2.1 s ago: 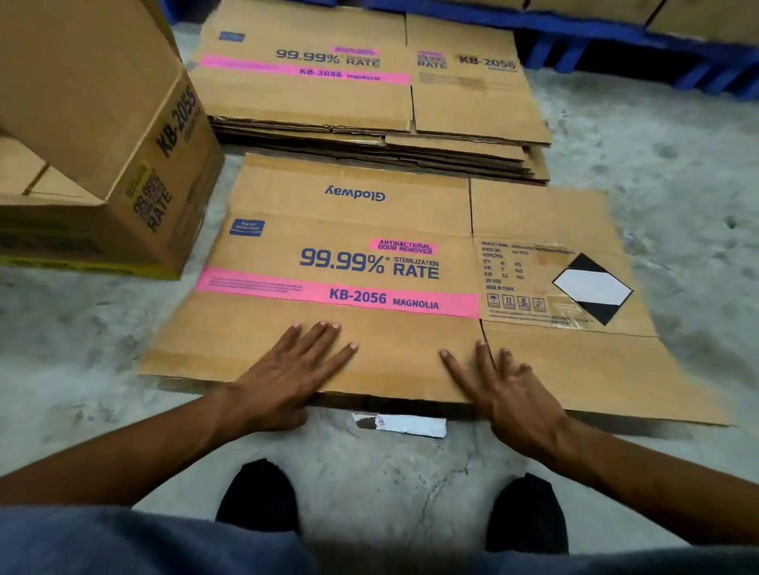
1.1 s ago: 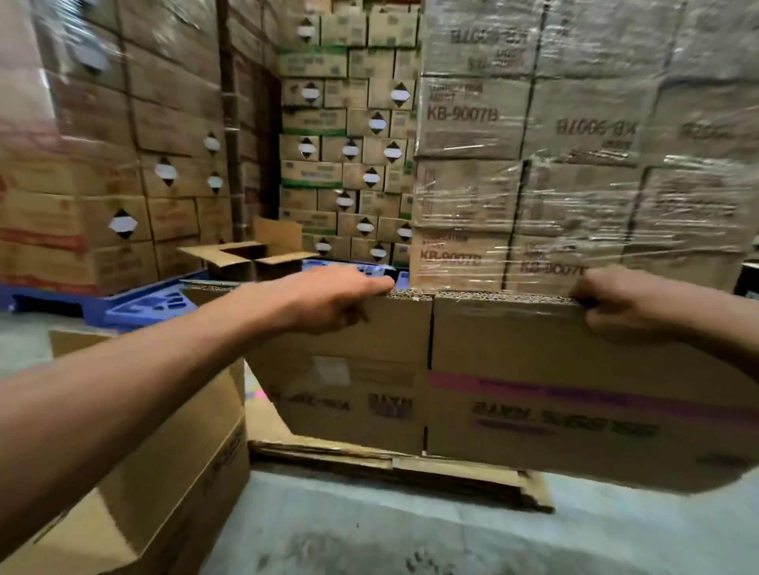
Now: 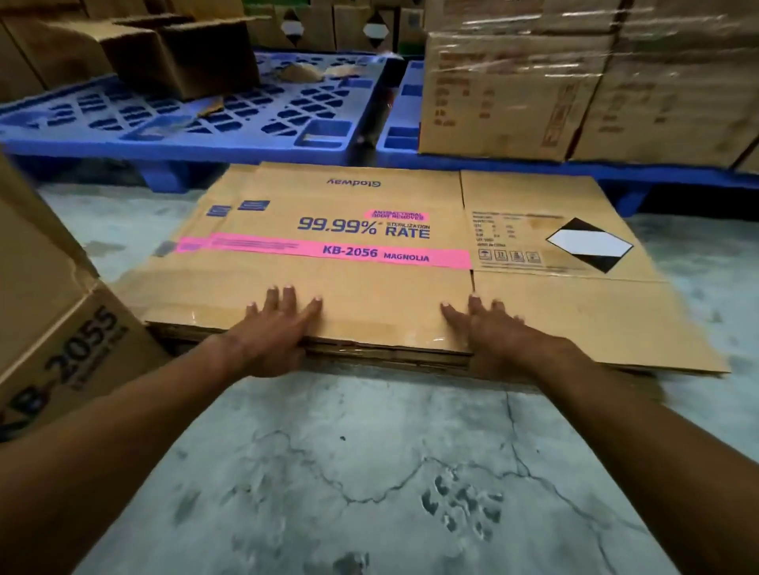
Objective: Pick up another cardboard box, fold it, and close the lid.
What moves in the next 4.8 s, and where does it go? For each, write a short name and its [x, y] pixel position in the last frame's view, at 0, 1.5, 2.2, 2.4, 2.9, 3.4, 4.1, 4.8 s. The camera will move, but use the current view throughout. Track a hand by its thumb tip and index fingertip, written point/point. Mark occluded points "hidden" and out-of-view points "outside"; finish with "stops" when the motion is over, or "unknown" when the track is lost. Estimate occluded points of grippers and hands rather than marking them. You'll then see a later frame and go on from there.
flattened cardboard box with pink stripe: [421, 261] [493, 219] stops
cardboard box with yellow stripe: [59, 338] [281, 570] outside outside [459, 561] [450, 528] hidden outside
left hand: [293, 343]/[319, 291] outside outside/[57, 380] unknown

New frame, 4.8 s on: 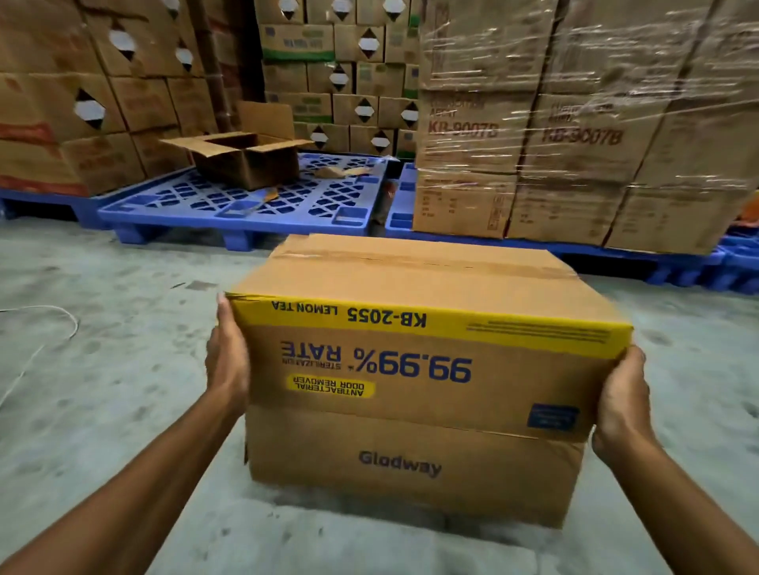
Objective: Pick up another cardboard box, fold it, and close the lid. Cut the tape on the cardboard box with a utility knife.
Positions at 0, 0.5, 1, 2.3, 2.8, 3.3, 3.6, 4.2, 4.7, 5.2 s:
cardboard box with yellow stripe: [421, 362] [419, 373] [422, 376] [363, 383] [334, 396] [342, 389] [342, 389] [342, 389] [372, 397] [421, 407]
utility knife with white handle: hidden outside outside [548, 312] [500, 328] [509, 337] [521, 344] [591, 364] [652, 352] [630, 381]
left hand: [217, 291]/[239, 305] [388, 320]/[373, 305] [435, 368]/[408, 334] [375, 317]/[369, 293] [404, 327]/[406, 304] [403, 329]/[406, 307] [404, 327]/[405, 307] [408, 327]/[410, 309] [460, 329]/[446, 314] [556, 334]/[494, 291]
right hand: [629, 338]/[589, 337] [520, 339]/[521, 352] outside [548, 326]/[540, 348] [495, 331]/[489, 340] [505, 336]/[531, 358] [523, 341]/[551, 356] [586, 355]/[598, 374] [619, 340]/[620, 370] [603, 376]/[596, 400]

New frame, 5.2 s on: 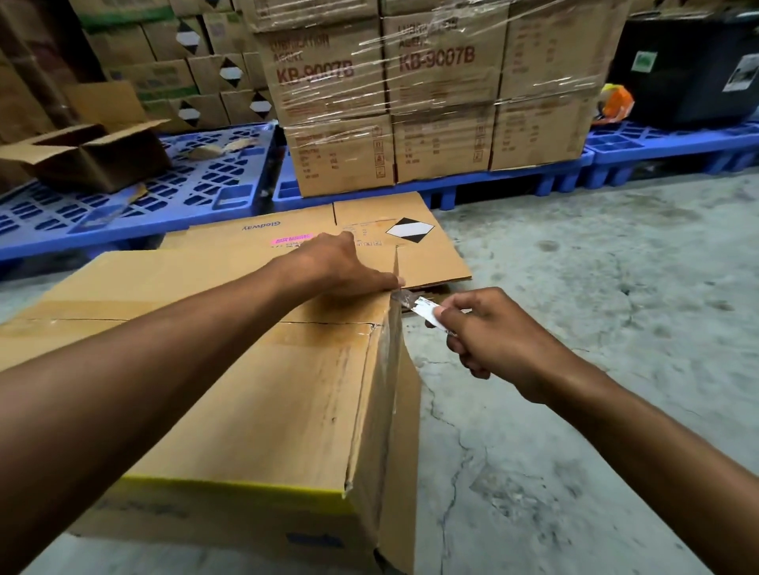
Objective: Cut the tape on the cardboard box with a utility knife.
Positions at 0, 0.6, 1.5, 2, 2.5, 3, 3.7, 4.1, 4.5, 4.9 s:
cardboard box with yellow stripe: [237, 397] [237, 397] [237, 397] [237, 397] [237, 397] [229, 396] [200, 411] stops
utility knife with white handle: [429, 312] [426, 330] [426, 342] [423, 382] [418, 344] [418, 339] [401, 331] [403, 322] [398, 332] [409, 314]
left hand: [403, 275]/[347, 245] [398, 266]/[352, 254] [397, 267]/[350, 264] [392, 268]/[344, 268] [392, 270]/[344, 272] [380, 271]/[335, 254] [368, 282]/[326, 267] [367, 281]/[324, 267] [369, 283]/[326, 270] [352, 282]/[326, 272]
right hand: [436, 307]/[431, 334] [428, 325]/[422, 354] [429, 337]/[422, 368] [431, 373]/[422, 404] [426, 339]/[414, 364] [421, 330]/[414, 366] [416, 322]/[420, 346] [419, 312]/[417, 336] [410, 322]/[410, 346] [425, 314]/[428, 343]

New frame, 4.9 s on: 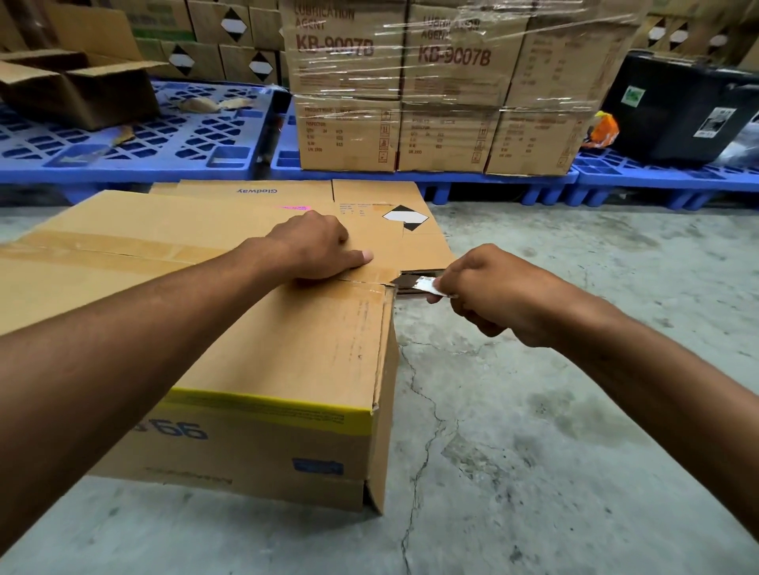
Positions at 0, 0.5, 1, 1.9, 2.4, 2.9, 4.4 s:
cardboard box with yellow stripe: [231, 344] [178, 342] [164, 339] [155, 334] [211, 332] [255, 346] [259, 287]
utility knife with white handle: [429, 285] [397, 254] [388, 246] [379, 230] [331, 206] [346, 236] [391, 213]
left hand: [371, 252]/[343, 241] [330, 286]/[325, 281] [322, 281]/[301, 272] [299, 244]/[273, 258] outside [20, 280]/outside [197, 217]/[134, 208]
right hand: [443, 285]/[442, 312] [399, 247]/[386, 274] [389, 240]/[378, 267] [382, 226]/[364, 242] [319, 200]/[324, 213] [349, 234]/[354, 251] [396, 213]/[382, 233]

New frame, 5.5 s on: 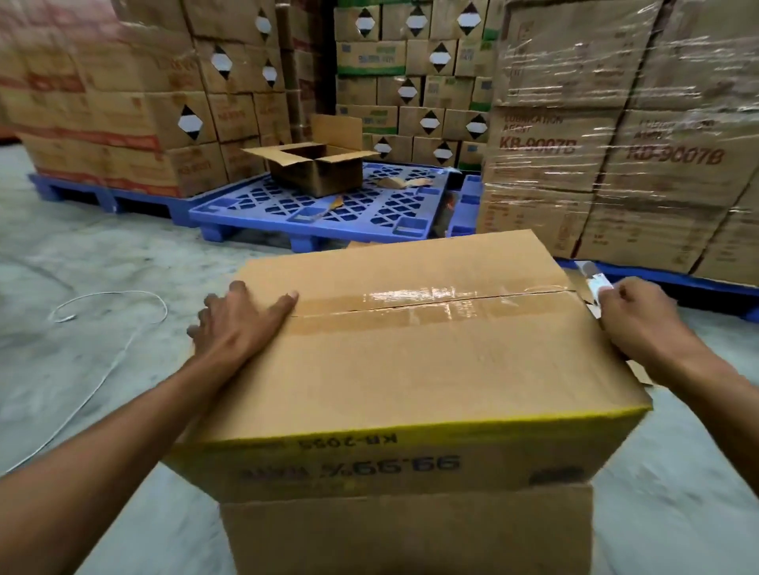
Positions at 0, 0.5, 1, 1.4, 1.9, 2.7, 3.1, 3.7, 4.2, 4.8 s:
cardboard box with yellow stripe: [415, 385] [444, 362] [438, 358] [466, 377] [439, 360] [436, 350] stops
utility knife with white handle: [599, 286] [667, 311] [650, 300] [595, 325] [526, 270] [494, 342] [491, 341] [488, 340] [487, 360] [559, 419]
left hand: [293, 290]/[243, 291] [443, 298]/[423, 273] [356, 292]/[341, 264] [412, 277]/[393, 261] [454, 280]/[419, 257] [463, 271]/[426, 251] [463, 273]/[427, 252] [462, 273]/[426, 250] [461, 274]/[425, 252] [460, 272]/[425, 262]
right hand: [598, 286]/[593, 303] [673, 315]/[686, 338] [656, 299]/[652, 320] [603, 326]/[602, 345] [532, 269]/[530, 278] [496, 339]/[508, 352] [490, 349]/[473, 329] [491, 338]/[511, 349] [491, 358]/[488, 352] [571, 406]/[590, 438]

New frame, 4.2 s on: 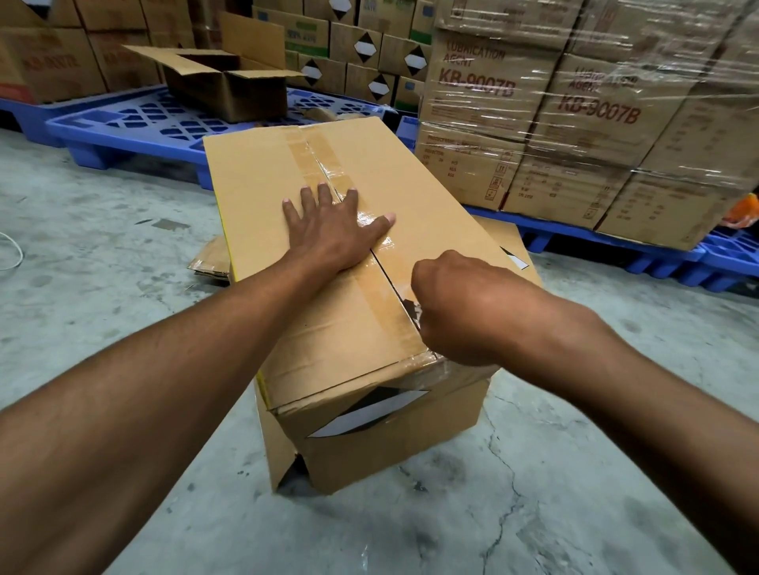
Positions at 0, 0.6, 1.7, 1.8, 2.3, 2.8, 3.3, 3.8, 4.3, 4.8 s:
utility knife with white handle: [414, 313] [487, 375] [534, 416] [533, 416] [529, 417] [500, 410] [481, 410] [479, 415] [456, 415] [457, 451]
left hand: [390, 216]/[351, 189] [389, 214]/[350, 201] [516, 306]/[482, 243] [524, 319]/[487, 245] [520, 320]/[493, 243] [520, 317]/[495, 241] [514, 310]/[495, 239] [511, 303]/[492, 238] [512, 305]/[493, 239] [506, 317]/[490, 245]
right hand: [419, 310]/[415, 304] [500, 361]/[517, 394] [523, 386]/[526, 410] [520, 386]/[522, 410] [516, 387]/[515, 408] [484, 379]/[491, 413] [472, 380]/[466, 410] [468, 384]/[468, 420] [447, 384]/[438, 414] [438, 424]/[451, 464]

